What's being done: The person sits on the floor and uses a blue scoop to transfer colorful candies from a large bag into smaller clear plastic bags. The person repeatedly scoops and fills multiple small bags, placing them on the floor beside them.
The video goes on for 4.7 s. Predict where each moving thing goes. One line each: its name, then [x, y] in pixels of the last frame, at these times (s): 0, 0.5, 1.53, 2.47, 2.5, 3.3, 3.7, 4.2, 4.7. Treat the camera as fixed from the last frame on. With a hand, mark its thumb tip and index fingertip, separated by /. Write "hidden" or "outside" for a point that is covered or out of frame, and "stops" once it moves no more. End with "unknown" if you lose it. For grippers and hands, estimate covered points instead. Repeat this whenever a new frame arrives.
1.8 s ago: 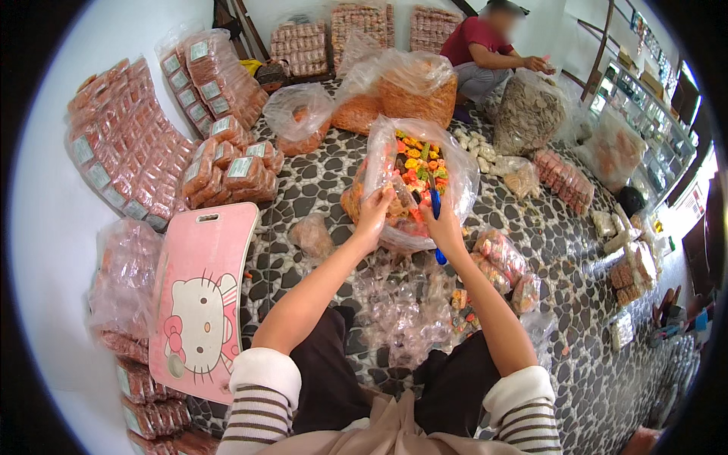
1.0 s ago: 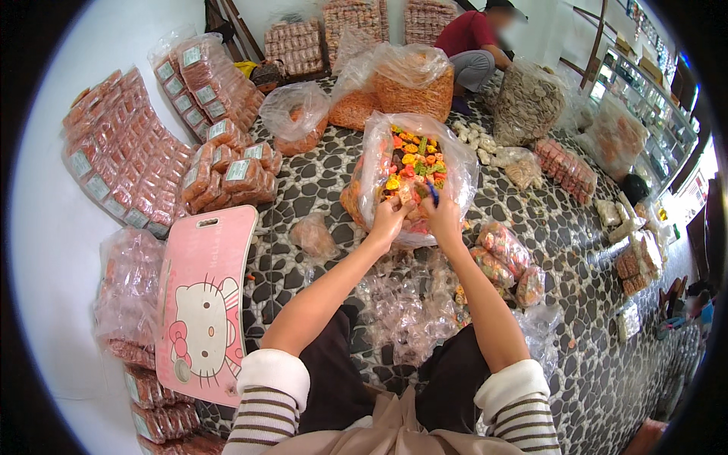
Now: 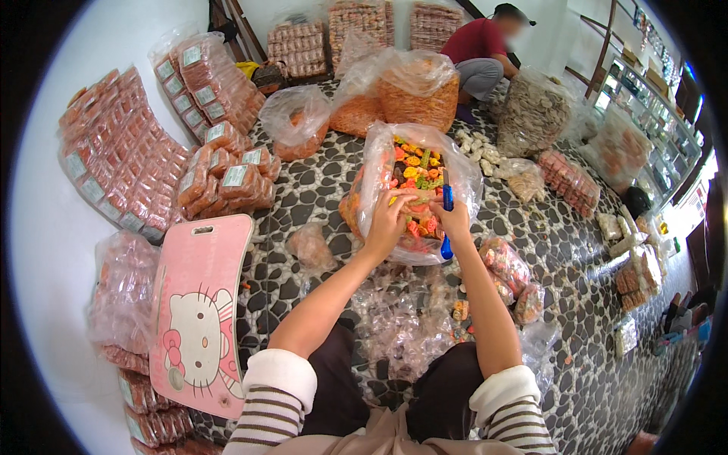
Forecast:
blue-handled knife: [447, 209] [444, 207] [449, 216] [448, 258] [447, 253] [474, 264] [502, 275] [506, 327] [500, 321]
large clear bag of colorful snacks: [415, 190] [415, 190] [415, 190] [413, 198] [414, 194] [415, 204] [419, 207] stops
left hand: [405, 212]/[409, 193] [416, 204]/[408, 205] [419, 208]/[412, 200] [375, 253]/[381, 236] [377, 248]/[383, 235] [396, 259]/[403, 253] [427, 286]/[440, 266] [462, 320]/[469, 302] [472, 316]/[472, 302]
right hand: [432, 202]/[434, 205] [431, 210]/[437, 210] [435, 213]/[442, 204] [439, 237]/[457, 241] [437, 237]/[457, 239] [465, 249]/[479, 244] [496, 257]/[500, 258] [501, 314]/[501, 315] [490, 316]/[499, 310]

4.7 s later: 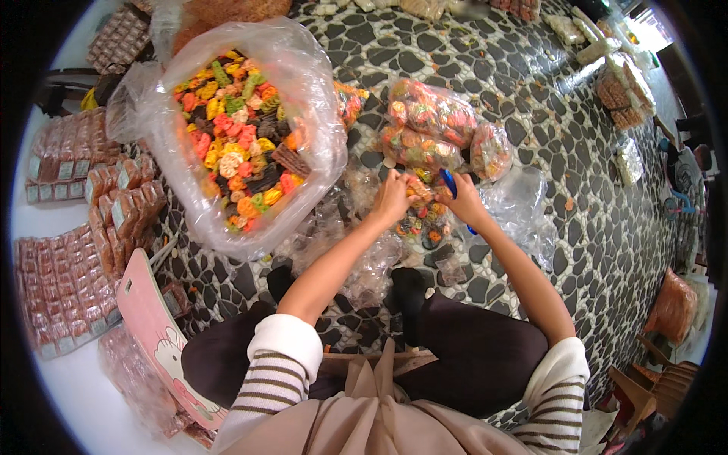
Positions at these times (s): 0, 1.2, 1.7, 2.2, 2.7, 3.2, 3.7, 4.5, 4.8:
blue-handled knife: [455, 193] [255, 163] [351, 135] [268, 148] [269, 147] [296, 134] [280, 149] [272, 129] [283, 133]
small clear snack packet: [420, 191] [211, 148] [171, 145] [225, 153] [231, 160] [257, 159] [230, 151] [248, 155] [239, 152]
left hand: [415, 197]/[407, 178] [189, 161]/[192, 146] [154, 167]/[173, 154] [203, 170]/[217, 149] [234, 189]/[222, 170] [240, 199]/[232, 186] [209, 161]/[213, 156] [238, 164]/[227, 147] [224, 163]/[212, 150]
right hand: [437, 192]/[448, 178] [231, 165]/[228, 156] [318, 131]/[321, 120] [244, 169]/[260, 140] [251, 158]/[266, 147] [269, 131]/[286, 139] [245, 135]/[257, 140] [260, 151]/[272, 142] [255, 145]/[268, 140]

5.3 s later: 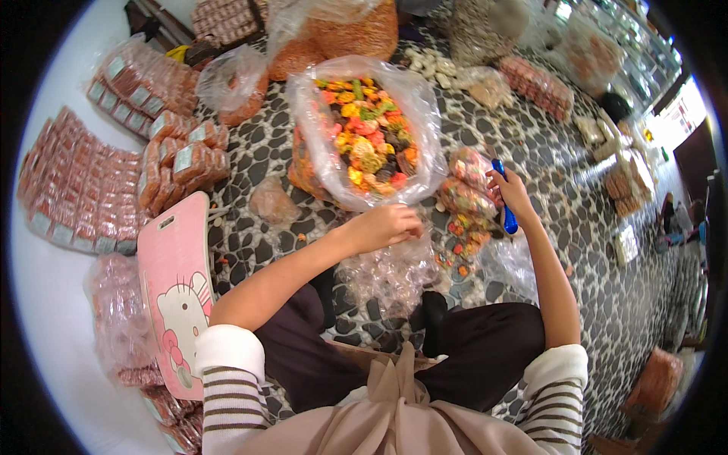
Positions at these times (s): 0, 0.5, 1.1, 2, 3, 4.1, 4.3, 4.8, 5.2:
blue-handled knife: [504, 193] [484, 246] [500, 203] [386, 137] [408, 144] [408, 166] [409, 148] [402, 144] [395, 148]
small clear snack packet: hidden [459, 233] [476, 191] [363, 129] [373, 137] [337, 132] [351, 136] [374, 149] [368, 149]
left hand: [410, 234]/[414, 229] [459, 234]/[448, 219] [478, 186]/[476, 189] [349, 120]/[347, 124] [375, 137]/[365, 135] [333, 130]/[327, 123] [348, 137]/[342, 131] [379, 152]/[371, 142] [378, 154]/[372, 154]
right hand: [491, 171]/[488, 176] [479, 240]/[479, 241] [482, 196]/[491, 190] [389, 153]/[395, 146] [387, 156]/[406, 137] [405, 168]/[411, 167] [392, 153]/[406, 142] [383, 156]/[398, 135] [384, 157]/[391, 136]

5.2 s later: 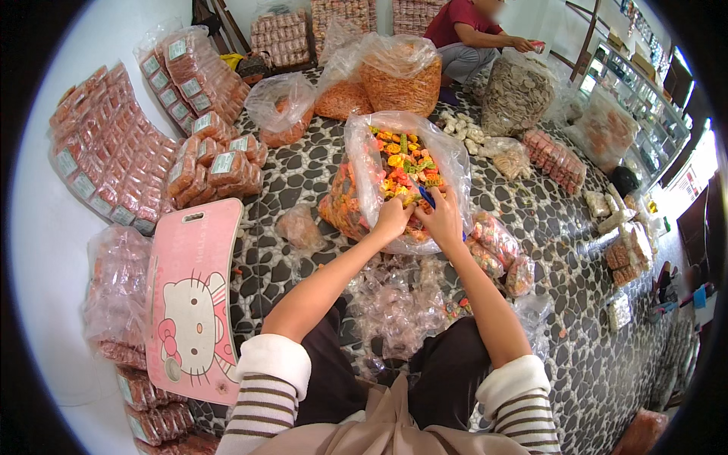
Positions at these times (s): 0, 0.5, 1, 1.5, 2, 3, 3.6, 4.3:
blue-handled knife: [431, 201] [427, 201] [444, 197] [452, 196] [448, 193] [521, 275] [507, 304] [493, 214]
small clear snack packet: [407, 198] [399, 191] [410, 188] [418, 189] [419, 200] [431, 292] hidden hidden
small clear snack packet: hidden hidden hidden hidden hidden hidden [477, 291] [467, 199]
left hand: [414, 204]/[407, 204] [410, 203]/[405, 201] [405, 198]/[405, 186] [401, 191]/[402, 174] [412, 197]/[404, 197] [418, 295]/[424, 290] [478, 302]/[484, 289] [465, 188]/[469, 185]
right hand: [421, 207]/[430, 190] [420, 198]/[426, 191] [428, 185]/[430, 187] [434, 195]/[437, 186] [427, 202]/[436, 198] [513, 261]/[513, 265] [503, 301]/[503, 303] [488, 216]/[495, 219]

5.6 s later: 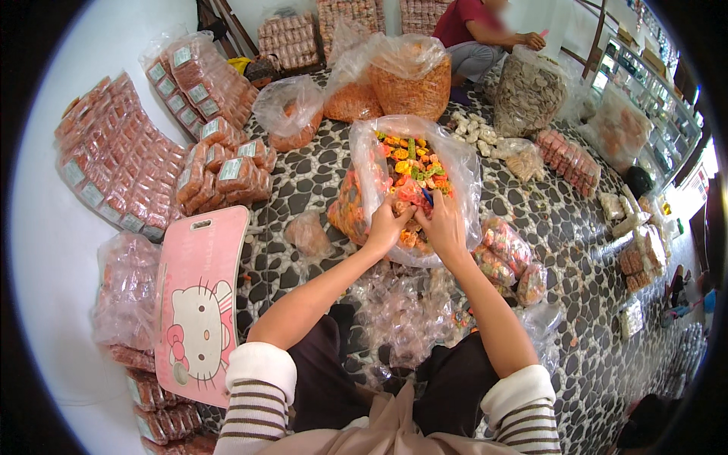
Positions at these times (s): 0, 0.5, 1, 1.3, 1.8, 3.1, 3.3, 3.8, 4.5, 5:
blue-handled knife: [430, 201] [437, 199] [429, 204] [442, 214] [447, 235] [456, 205] [454, 202] [463, 218] [521, 286] [513, 305]
small clear snack packet: [407, 201] [414, 208] [410, 202] [415, 207] [424, 199] [424, 209] [425, 203] [428, 205] [468, 304] hidden
left hand: [414, 208]/[400, 191] [407, 203]/[409, 203] [405, 198]/[400, 197] [405, 197]/[410, 199] [410, 195]/[410, 191] [415, 206]/[405, 207] [409, 196]/[397, 194] [417, 200]/[414, 194] [464, 309]/[469, 304] [490, 306]/[485, 293]
right hand: [420, 209]/[433, 197] [423, 200]/[434, 194] [419, 201]/[427, 204] [427, 200]/[431, 212] [439, 193]/[435, 209] [440, 208]/[448, 209] [440, 204]/[447, 206] [447, 207]/[449, 208] [514, 285]/[515, 287] [504, 295]/[508, 296]

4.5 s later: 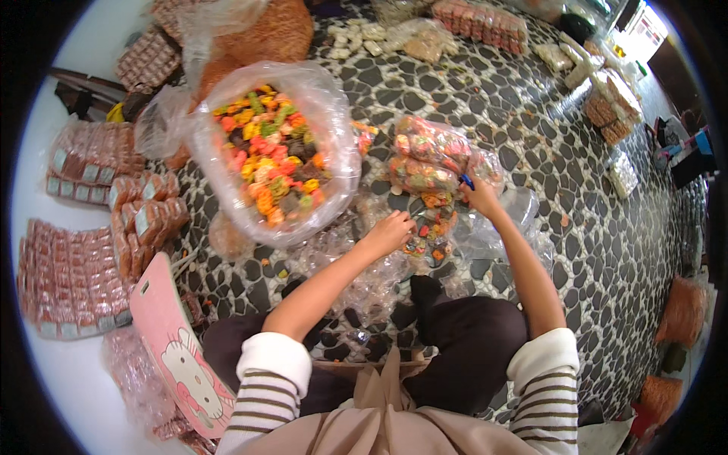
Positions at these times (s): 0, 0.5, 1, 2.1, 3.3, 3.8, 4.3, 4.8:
blue-handled knife: [471, 184] [470, 209] [385, 121] [290, 202] [302, 155] [295, 164] [299, 159] [318, 143]
small clear snack packet: [437, 201] [438, 211] [359, 153] [252, 159] [277, 155] [271, 158] [273, 158] [283, 142]
left hand: [410, 239]/[412, 230] [442, 220]/[431, 207] [349, 139]/[353, 137] [237, 154]/[247, 148] [285, 159]/[286, 153] [275, 159]/[271, 159] [280, 163]/[269, 165] [268, 158]/[267, 153]
right hand: [460, 186]/[464, 188] [453, 202]/[460, 200] [359, 131]/[374, 127] [260, 190]/[279, 194] [290, 165]/[302, 147] [276, 170]/[282, 149] [286, 161]/[293, 148] [297, 138]/[301, 133]

